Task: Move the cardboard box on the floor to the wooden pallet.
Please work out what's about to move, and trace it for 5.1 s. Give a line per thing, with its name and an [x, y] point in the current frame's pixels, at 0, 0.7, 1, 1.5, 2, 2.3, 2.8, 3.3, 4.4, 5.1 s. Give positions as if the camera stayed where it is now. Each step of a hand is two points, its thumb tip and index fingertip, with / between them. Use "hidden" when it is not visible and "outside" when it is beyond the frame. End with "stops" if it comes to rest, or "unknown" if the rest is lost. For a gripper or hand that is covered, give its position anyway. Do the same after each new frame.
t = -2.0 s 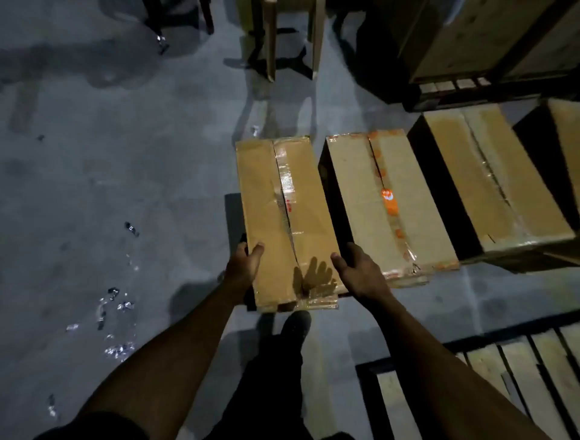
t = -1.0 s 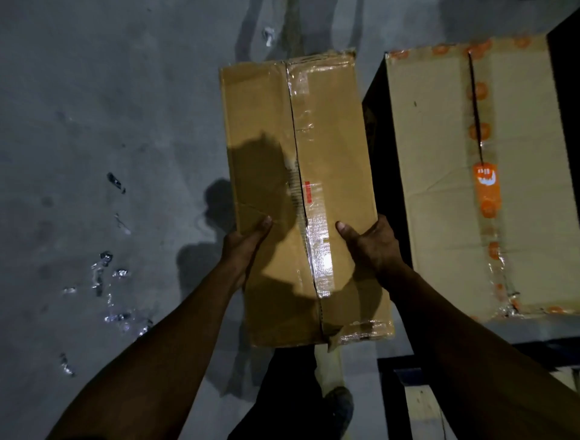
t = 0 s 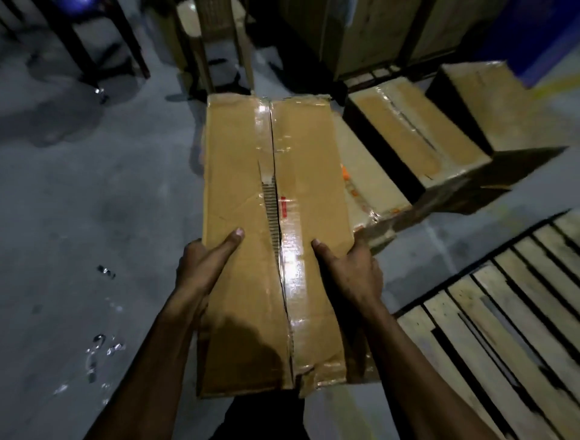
brown cardboard box with red mark: [279, 240] outside outside outside outside outside outside outside outside outside
left hand: [243, 230]/[227, 235] outside/[569, 414] outside outside outside unknown
right hand: [318, 236]/[342, 241] outside outside outside unknown

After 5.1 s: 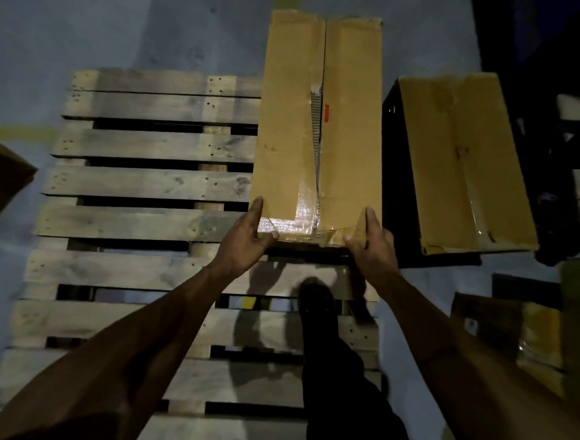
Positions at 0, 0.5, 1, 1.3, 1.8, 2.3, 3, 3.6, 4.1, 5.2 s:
brown cardboard box with red mark: [320, 132] [323, 127] [322, 138] [322, 137] [318, 163] stops
left hand: [275, 231]/[255, 196] [283, 226]/[262, 187] [280, 251]/[257, 211] [279, 254]/[259, 214] [223, 386]/[213, 353] unknown
right hand: [347, 233]/[372, 205] [351, 234]/[377, 197] [347, 257]/[374, 220] [348, 257]/[376, 224] [324, 380]/[338, 337] unknown

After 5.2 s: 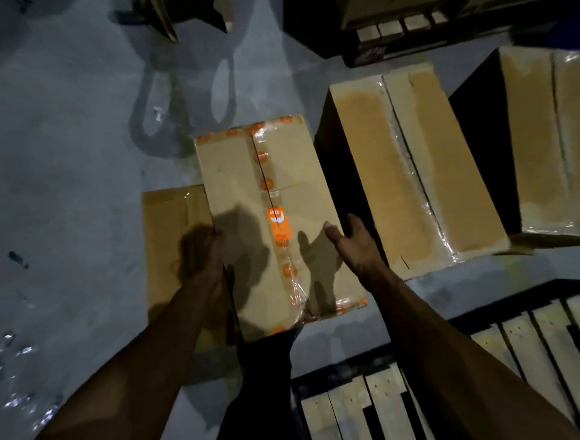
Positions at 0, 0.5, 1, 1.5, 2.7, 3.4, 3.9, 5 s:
cardboard box with orange-logo tape: [276, 225] [274, 227] [272, 231] [279, 336] outside outside outside outside
left hand: [224, 227]/[224, 237] [240, 219]/[238, 232] [236, 227]/[228, 231] [181, 387]/[179, 356] unknown
right hand: [325, 221]/[349, 211] [310, 212]/[325, 209] [314, 220]/[339, 220] [355, 426]/[392, 395] unknown

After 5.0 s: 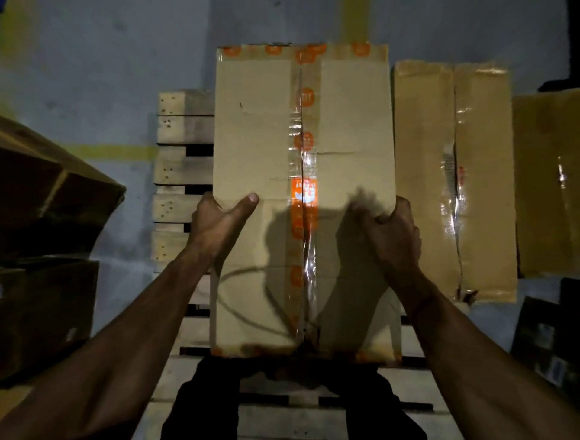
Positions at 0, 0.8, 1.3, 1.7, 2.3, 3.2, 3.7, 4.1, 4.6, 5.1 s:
cardboard box with orange-logo tape: [304, 201] [319, 183] [318, 178] [319, 175] [321, 180] [326, 177] stops
left hand: [256, 194]/[234, 193] [295, 189]/[269, 180] [304, 228]/[270, 199] [309, 300]/[282, 253] [285, 292]/[282, 248] [287, 391]/[273, 354] outside outside outside outside
right hand: [356, 201]/[388, 198] [364, 219]/[389, 196] [383, 267]/[387, 225] [383, 307]/[388, 265] [389, 301]/[389, 261] [344, 411]/[359, 373] outside outside outside outside

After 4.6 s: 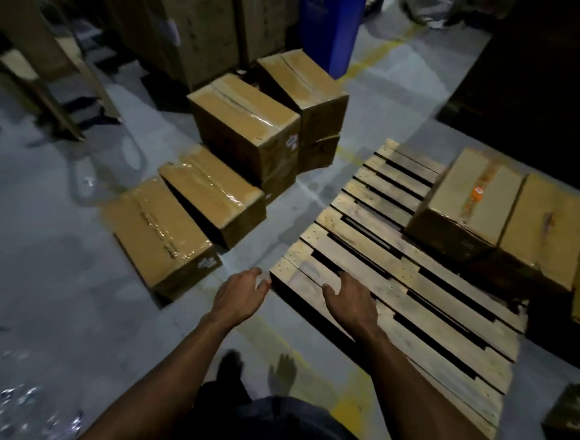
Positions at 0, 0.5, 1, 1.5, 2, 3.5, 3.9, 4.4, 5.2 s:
two-tone cardboard box with clear tape: [246, 122] [246, 122] [246, 122] [246, 122] [246, 122] [258, 128] [267, 124] [298, 133] [345, 136]
left hand: [267, 276]/[258, 269] [205, 210]/[204, 212] [234, 127]/[226, 131] [242, 102]/[233, 112] [228, 109]/[217, 121] [237, 102]/[229, 113] [243, 89]/[234, 99] [274, 81]/[263, 94] [337, 78]/[323, 86]
right hand: [325, 282]/[340, 272] [259, 215]/[276, 211] [277, 127]/[294, 126] [277, 85]/[291, 87] [262, 91]/[271, 90] [269, 96]/[287, 100] [285, 99]/[308, 106] [322, 106]/[350, 120] [382, 108]/[403, 129]

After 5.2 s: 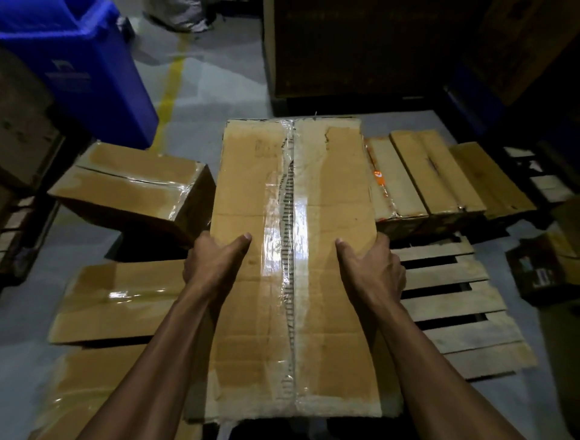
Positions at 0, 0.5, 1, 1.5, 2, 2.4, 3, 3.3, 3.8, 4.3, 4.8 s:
two-tone cardboard box with clear tape: [292, 263] [344, 184] [351, 144] [324, 143] [315, 168] [313, 183] [316, 187] [314, 187] [317, 185] [318, 192] [317, 191]
left hand: [248, 231]/[226, 238] [310, 145]/[283, 160] [315, 93]/[285, 118] [288, 109]/[268, 124] [289, 153]/[276, 161] [293, 172]/[283, 178] [300, 186]/[287, 186] [298, 190]/[285, 190] [313, 222]/[296, 208] [306, 240]/[297, 215] [306, 235]/[295, 212]
right hand: [340, 236]/[372, 237] [400, 147]/[425, 150] [404, 95]/[428, 101] [361, 105]/[383, 106] [342, 143]/[359, 148] [336, 171]/[350, 168] [339, 186]/[351, 178] [339, 193]/[349, 179] [349, 227]/[350, 205] [358, 236]/[352, 210] [359, 231]/[354, 210]

